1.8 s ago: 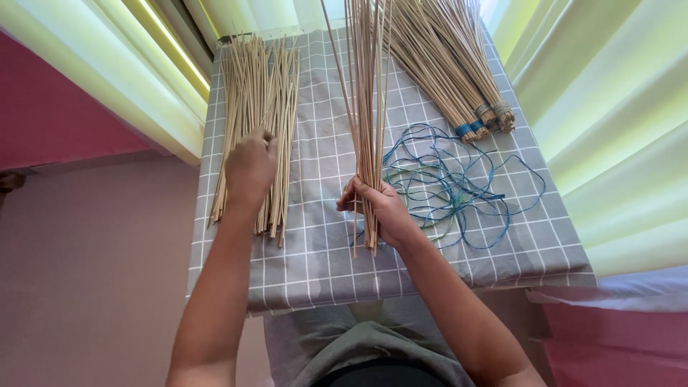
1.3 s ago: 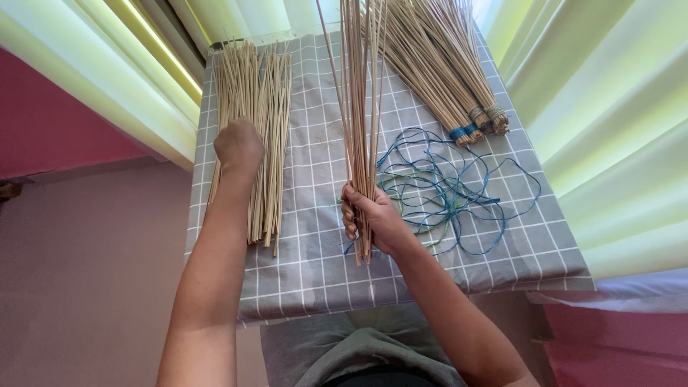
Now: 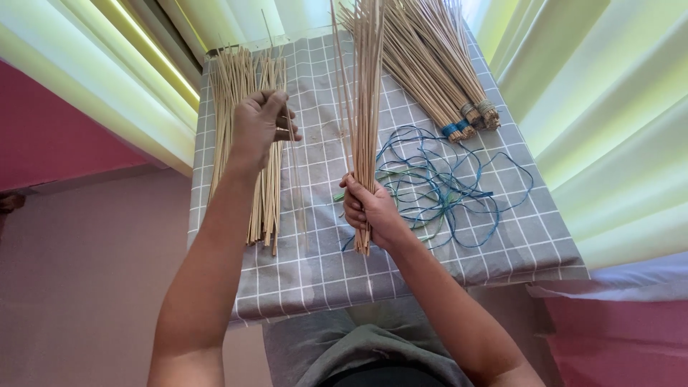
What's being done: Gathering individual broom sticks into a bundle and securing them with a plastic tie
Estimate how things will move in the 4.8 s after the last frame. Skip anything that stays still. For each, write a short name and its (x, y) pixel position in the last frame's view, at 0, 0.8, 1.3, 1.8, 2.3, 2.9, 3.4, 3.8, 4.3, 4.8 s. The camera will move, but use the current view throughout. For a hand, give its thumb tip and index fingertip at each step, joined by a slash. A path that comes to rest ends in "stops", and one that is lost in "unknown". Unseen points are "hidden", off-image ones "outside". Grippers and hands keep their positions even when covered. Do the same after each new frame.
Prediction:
untied bundle of broom sticks: (364, 116) (353, 121) (351, 123) (357, 123) (347, 125) (343, 126) (345, 123) (357, 121) stops
pair of broom sticks: hidden hidden (274, 150) (290, 143) (328, 147) hidden hidden hidden hidden hidden
pair of broom sticks: hidden hidden hidden hidden hidden hidden hidden (265, 149) (318, 141) (335, 146)
left hand: (285, 91)/(284, 100) (277, 148)/(271, 158) (270, 190)/(263, 199) (298, 198)/(300, 198) (328, 208)/(331, 208) (290, 203)/(275, 211) (274, 202)/(272, 208) (266, 200)/(267, 203) (308, 204)/(313, 208) (328, 210)/(330, 214)
right hand: (348, 177)/(341, 183) (336, 188)/(334, 194) (338, 186)/(334, 193) (343, 182)/(334, 187) (337, 184)/(332, 192) (333, 187)/(329, 196) (335, 185)/(332, 193) (344, 179)/(337, 186) (341, 180)/(334, 182) (335, 187)/(334, 184)

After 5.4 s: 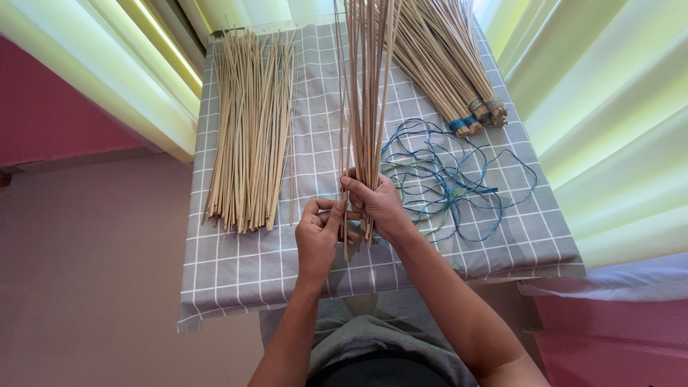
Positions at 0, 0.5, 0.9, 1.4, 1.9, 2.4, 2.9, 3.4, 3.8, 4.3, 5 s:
thin broom stick: (292, 148) (292, 148) (293, 145) (342, 122) hidden hidden hidden hidden hidden hidden hidden
left hand: (339, 202)/(341, 208) (341, 198)/(342, 207) (293, 194)/(281, 200) (347, 198)/(344, 200) (283, 188)/(277, 188) (300, 169)/(297, 173) (287, 180)/(280, 184) (291, 189)/(281, 193) (296, 187)/(285, 192) (293, 182)/(285, 191) (287, 173)/(288, 174)
right hand: (343, 176)/(346, 178) (343, 177)/(341, 181) (348, 173)/(342, 176) (348, 170)/(338, 175) (348, 171)/(341, 182) (354, 164)/(344, 169) (350, 168)/(344, 179) stops

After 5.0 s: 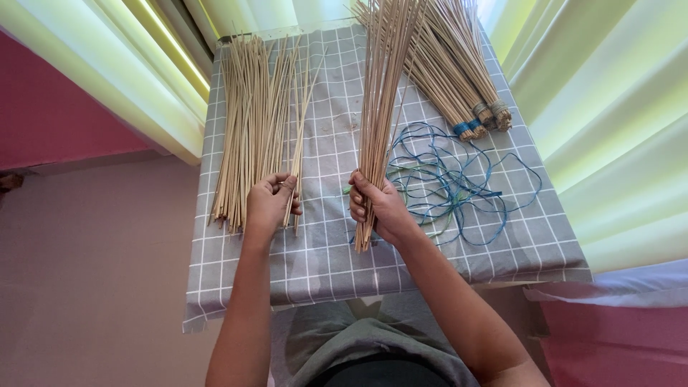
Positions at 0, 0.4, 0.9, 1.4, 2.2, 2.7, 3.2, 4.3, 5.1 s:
untied bundle of broom sticks: (378, 114) (379, 114) (379, 113) (357, 113) (253, 129) (184, 163) (180, 151) (257, 101) (283, 111)
pair of broom sticks: (300, 134) (323, 135) (349, 130) (340, 133) hidden hidden hidden hidden hidden
left hand: (292, 176)/(293, 177) (319, 183)/(315, 183) (342, 191)/(338, 192) (342, 195)/(338, 196) (302, 157)/(318, 156) (228, 154)/(252, 176) (257, 158)/(275, 192) (322, 119)/(332, 129) (327, 114)/(327, 125)
right hand: (356, 173)/(351, 181) (358, 170)/(351, 176) (348, 174)/(346, 175) (340, 175)/(334, 175) (313, 243)/(322, 244) (408, 193)/(373, 188) (379, 195)/(352, 199) (344, 174)/(319, 178) (308, 217)/(308, 220)

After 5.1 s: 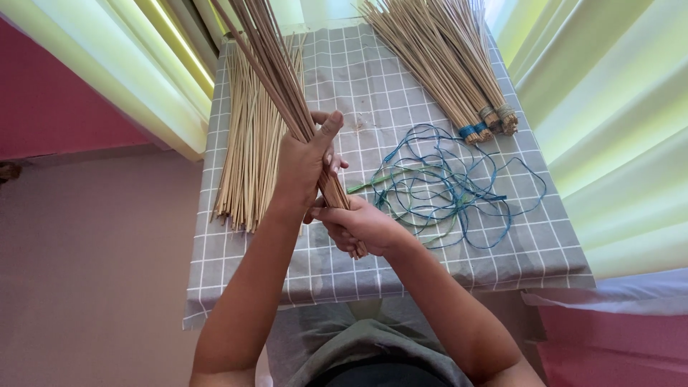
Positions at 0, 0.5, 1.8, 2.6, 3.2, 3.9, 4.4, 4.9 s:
untied bundle of broom sticks: (292, 108) (295, 104) (368, 99) (375, 101) (361, 103) (357, 104) (362, 103) (366, 102)
thin broom stick: hidden hidden (321, 133) (358, 120) hidden hidden hidden hidden
thin broom stick: hidden hidden hidden (242, 128) (314, 127) (341, 119) hidden hidden
left hand: (338, 112)/(337, 123) (325, 109)/(337, 124) (321, 169)/(319, 173) (246, 167)/(237, 174) (321, 141)/(319, 146) (268, 170)/(258, 176) (277, 177)/(273, 184) (275, 162)/(273, 167)
right hand: (314, 215)/(314, 218) (315, 200)/(317, 207) (350, 150)/(338, 155) (353, 153)/(352, 171) (346, 153)/(337, 167) (344, 159)/(345, 174) (345, 159)/(345, 173) (349, 154)/(345, 165)

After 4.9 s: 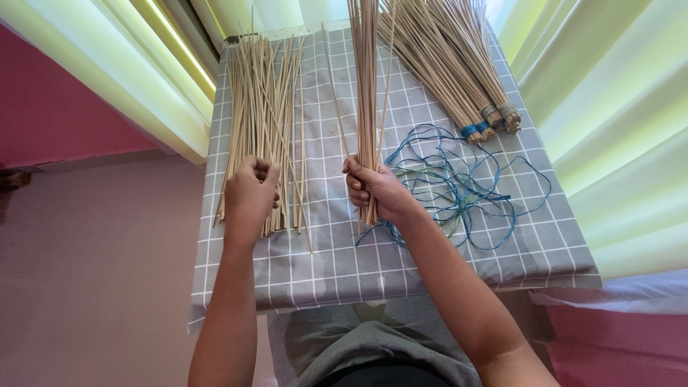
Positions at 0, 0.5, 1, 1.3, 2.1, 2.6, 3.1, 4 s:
untied bundle of broom sticks: (365, 104) (344, 108) (363, 105) (347, 106) (361, 102) (348, 102) (364, 103) (371, 95)
thin broom stick: (263, 124) (318, 146) (338, 121) hidden hidden hidden hidden hidden
thin broom stick: (286, 156) (286, 156) (283, 141) (307, 114) (334, 106) hidden hidden hidden
thin broom stick: (303, 140) (303, 140) (303, 140) (303, 140) (299, 137) (339, 131) (342, 129) hidden
thin broom stick: hidden hidden hidden hidden hidden (295, 136) (295, 136) (356, 123)
left hand: (275, 166)/(274, 171) (327, 149)/(322, 152) (292, 176)/(288, 184) (318, 141)/(321, 146) (304, 179)/(295, 186) (338, 152)/(341, 158) (299, 173)/(290, 178) (340, 158)/(338, 162)
right hand: (350, 157)/(345, 168) (340, 170)/(342, 184) (346, 162)/(341, 166) (345, 162)/(335, 171) (349, 161)/(343, 168) (347, 165)/(348, 177) (347, 161)/(345, 169) (351, 153)/(349, 161)

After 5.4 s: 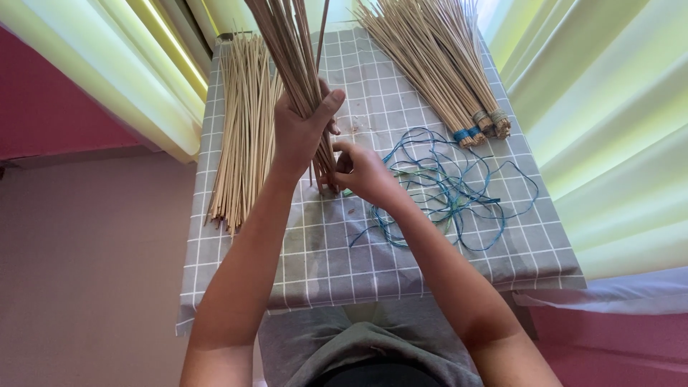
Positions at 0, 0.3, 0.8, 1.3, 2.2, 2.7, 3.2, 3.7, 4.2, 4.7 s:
untied bundle of broom sticks: (301, 84) (291, 84) (304, 76) (312, 75) (299, 82) (326, 75) (314, 77) (304, 78) (304, 81) (322, 83)
left hand: (340, 88)/(329, 96) (337, 98)/(323, 109) (343, 100)/(329, 112) (341, 86)/(331, 94) (335, 102)/(329, 117) (351, 94)/(346, 120) (344, 95)/(334, 120) (338, 103)/(332, 128) (337, 106)/(331, 133) (345, 110)/(337, 136)
right hand: (331, 181)/(326, 152) (332, 179)/(327, 153) (322, 186)/(323, 150) (310, 180)/(318, 167) (332, 180)/(327, 161) (324, 171)/(327, 163) (324, 173)/(324, 170) (332, 179)/(328, 165) (325, 181)/(329, 172) (333, 178)/(337, 174)

